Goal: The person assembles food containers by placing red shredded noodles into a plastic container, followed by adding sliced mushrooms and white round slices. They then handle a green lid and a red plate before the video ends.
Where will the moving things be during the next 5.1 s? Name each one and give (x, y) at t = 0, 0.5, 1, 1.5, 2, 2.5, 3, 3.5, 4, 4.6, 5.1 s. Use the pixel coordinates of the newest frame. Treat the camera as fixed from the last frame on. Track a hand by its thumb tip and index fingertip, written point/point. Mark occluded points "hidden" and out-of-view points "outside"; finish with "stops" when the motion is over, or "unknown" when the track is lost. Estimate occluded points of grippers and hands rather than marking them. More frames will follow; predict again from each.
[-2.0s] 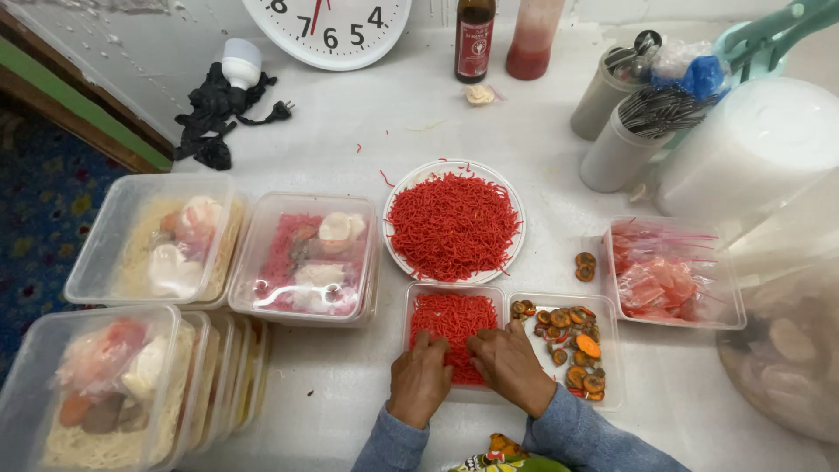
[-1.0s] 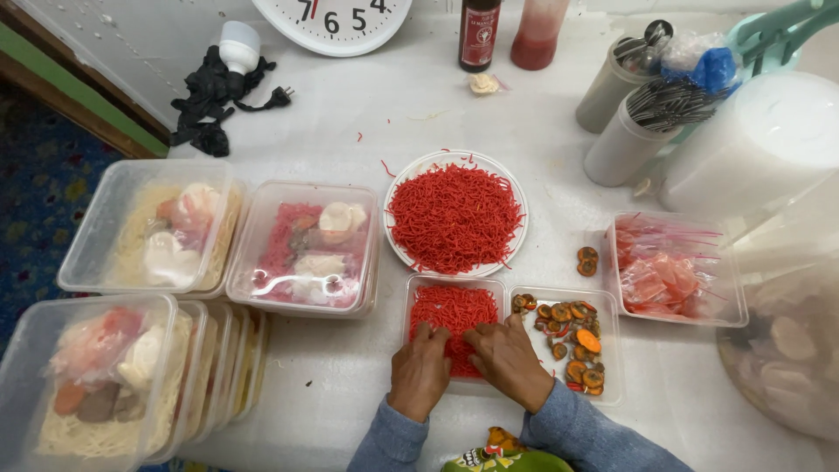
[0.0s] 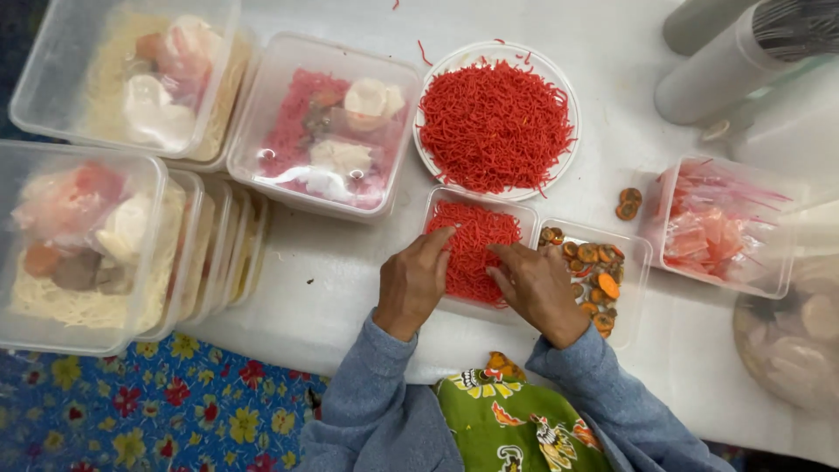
left hand: (445, 253)/(453, 229) (459, 271)/(463, 262) (451, 266)/(447, 246) (451, 247)/(450, 238) (440, 276)/(442, 270) (444, 268)/(446, 255) (452, 260)/(468, 241) (450, 261)/(463, 231) (453, 252)/(471, 228) (446, 276)/(464, 247) (451, 264)/(464, 234)
right hand: (491, 272)/(490, 252) (487, 275)/(491, 269) (491, 275)/(486, 250) (489, 267)/(490, 256) (488, 290)/(488, 276) (491, 290)/(493, 274) (493, 292)/(493, 275) (490, 289)/(492, 273) (490, 290)/(491, 274) stops

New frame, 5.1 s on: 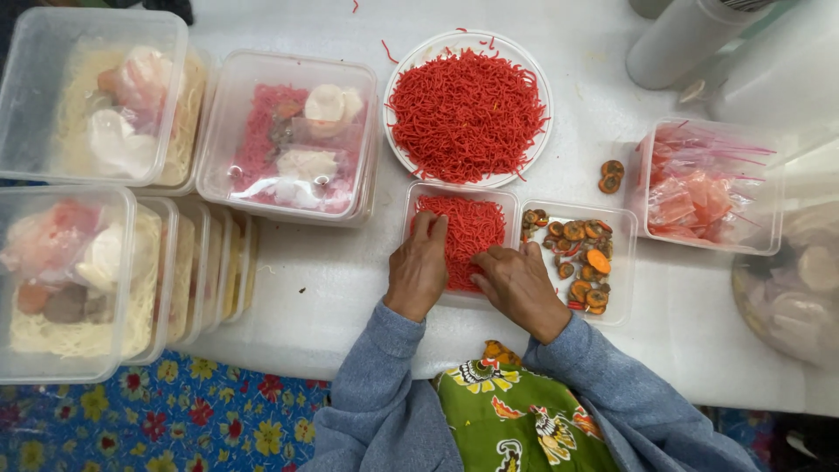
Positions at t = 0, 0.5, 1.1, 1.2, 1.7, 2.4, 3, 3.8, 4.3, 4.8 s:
left hand: (433, 254)/(444, 222) (439, 246)/(451, 216) (439, 264)/(441, 253) (438, 271)/(439, 263) (433, 273)/(440, 264) (439, 272)/(453, 261) (441, 258)/(453, 234) (447, 258)/(449, 251) (461, 242)/(455, 215) (467, 232)/(464, 208)

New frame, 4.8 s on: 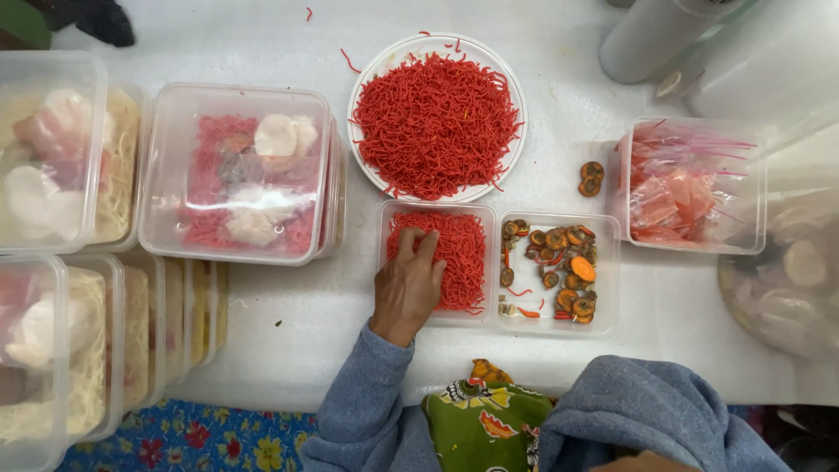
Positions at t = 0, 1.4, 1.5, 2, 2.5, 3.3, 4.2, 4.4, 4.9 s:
left hand: (441, 263)/(437, 236) (424, 271)/(431, 253) (422, 267)/(428, 248) (419, 268)/(422, 245) (423, 279)/(425, 257) (416, 287)/(420, 287) (429, 314)/(430, 303) (436, 320)/(437, 311) (446, 325)/(448, 317)

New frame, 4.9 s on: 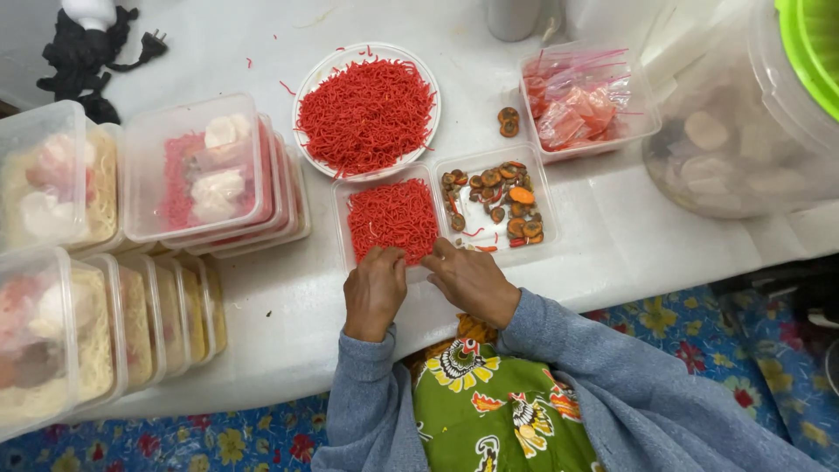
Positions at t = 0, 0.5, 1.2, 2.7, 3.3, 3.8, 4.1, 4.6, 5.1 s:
round brown mushroom slice: (516, 227) (516, 227) hidden (483, 228) (382, 221) (379, 214) stops
left hand: (400, 261)/(403, 256) (401, 262)/(404, 259) (410, 265)/(407, 264) (418, 260)/(419, 254) (376, 222)/(376, 208) (370, 213)/(367, 202) (377, 219)/(372, 205) (380, 222)/(376, 208) (396, 219)/(392, 206)
right hand: (432, 277)/(428, 267) (433, 279)/(430, 268) (465, 233)/(461, 219) (487, 220)/(480, 225) (407, 223)/(400, 205) (401, 231)/(392, 211) (401, 227)/(387, 207) (404, 236)/(392, 211) (501, 200)/(497, 189)

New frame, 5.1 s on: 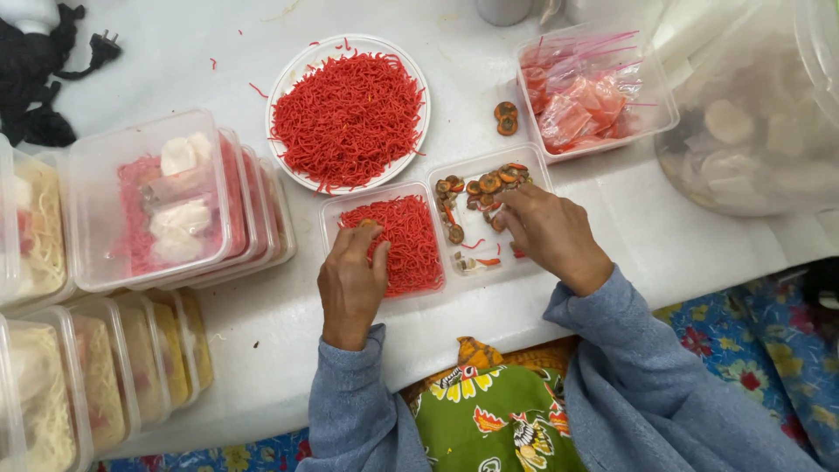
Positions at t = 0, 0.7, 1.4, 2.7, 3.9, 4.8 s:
left hand: (386, 243)/(381, 229) (405, 264)/(398, 253) (435, 217)/(431, 207) (466, 222)/(466, 221) (357, 251)/(355, 247) (359, 250)/(361, 247)
right hand: (502, 217)/(497, 204) (466, 223)/(465, 195) (487, 217)/(480, 197) (494, 226)/(490, 215) (385, 250)/(379, 238) (377, 243)/(370, 237)

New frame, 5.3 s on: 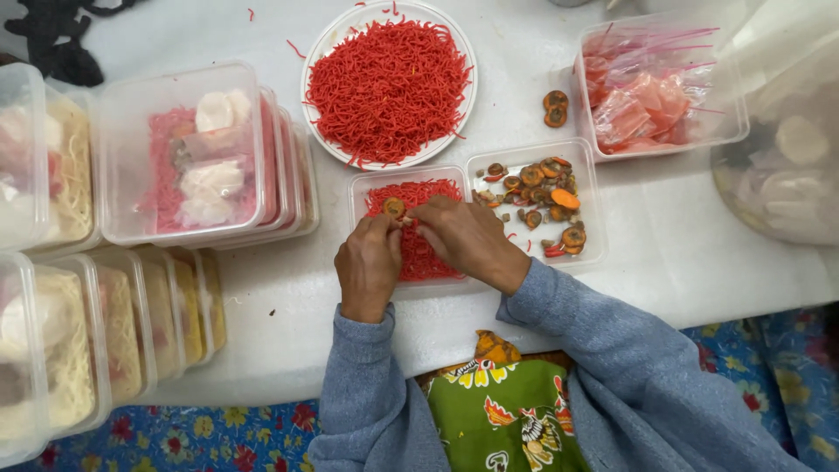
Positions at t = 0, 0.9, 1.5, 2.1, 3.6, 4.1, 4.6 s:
small grey-brown mushroom bits: hidden hidden (481, 219) (389, 232) (398, 225) stops
left hand: (397, 235)/(394, 230) (512, 220)/(513, 221) (471, 235)/(469, 232) (379, 236)/(381, 231) (389, 232)/(387, 227) (487, 214)/(486, 208) (505, 197)/(504, 198)
right hand: (422, 231)/(416, 222) (533, 227)/(536, 220) (510, 227)/(511, 216) (414, 227)/(408, 218) (483, 203)/(482, 194) (514, 208)/(511, 199) (519, 214)/(511, 201)

